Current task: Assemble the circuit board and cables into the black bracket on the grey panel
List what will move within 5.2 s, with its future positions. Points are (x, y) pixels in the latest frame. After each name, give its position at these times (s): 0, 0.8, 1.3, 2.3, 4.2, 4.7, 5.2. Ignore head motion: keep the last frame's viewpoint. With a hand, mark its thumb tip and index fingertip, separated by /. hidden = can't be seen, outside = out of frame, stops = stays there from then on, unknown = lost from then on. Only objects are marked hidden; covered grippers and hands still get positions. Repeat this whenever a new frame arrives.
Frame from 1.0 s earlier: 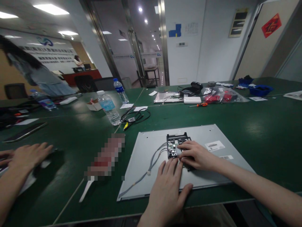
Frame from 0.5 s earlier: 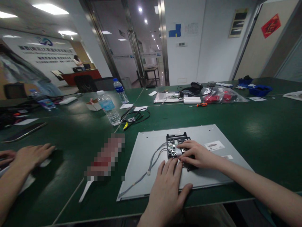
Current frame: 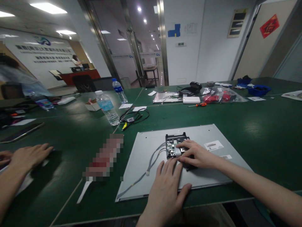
grey panel with black bracket and circuit board: (182, 158) (182, 158) (182, 158) (182, 158) hidden (235, 156) (196, 168)
right hand: (182, 161)/(180, 163) (183, 162)/(179, 164) (183, 157)/(178, 157) (184, 156)/(177, 146) unknown

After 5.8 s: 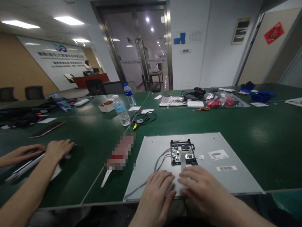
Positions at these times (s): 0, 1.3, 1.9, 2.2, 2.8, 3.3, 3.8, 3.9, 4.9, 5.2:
flat white ribbon cable: (183, 161) (182, 155) (181, 153) (180, 154) (181, 151) stops
left hand: (173, 192)/(178, 180) (182, 177)/(182, 169) (182, 176)/(183, 169) (183, 177)/(184, 168) stops
right hand: (184, 191)/(176, 184) (185, 159)/(181, 159) (182, 157)/(178, 156) (182, 158)/(177, 155) (182, 156)/(178, 153) (183, 155)/(180, 157) (182, 155)/(178, 156) (182, 155)/(178, 156) (183, 159)/(180, 154) (183, 160)/(181, 158)

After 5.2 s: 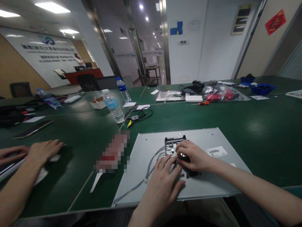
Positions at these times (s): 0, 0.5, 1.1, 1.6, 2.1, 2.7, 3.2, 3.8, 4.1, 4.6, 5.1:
right hand: (181, 162)/(179, 159) (182, 163)/(179, 159) (181, 161)/(179, 159) (179, 159)/(179, 158) (180, 156)/(177, 156) (180, 155)/(177, 157) (181, 155)/(176, 157) (181, 156)/(176, 154) (182, 158)/(178, 156) stops

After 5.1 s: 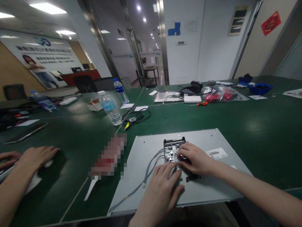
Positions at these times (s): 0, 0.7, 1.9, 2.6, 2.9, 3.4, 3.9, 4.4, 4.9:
right hand: (181, 162)/(179, 160) (179, 154)/(178, 159) (179, 156)/(175, 158) (179, 157)/(173, 158) (179, 157)/(173, 158) (180, 157)/(174, 157) (181, 158)/(173, 157) stops

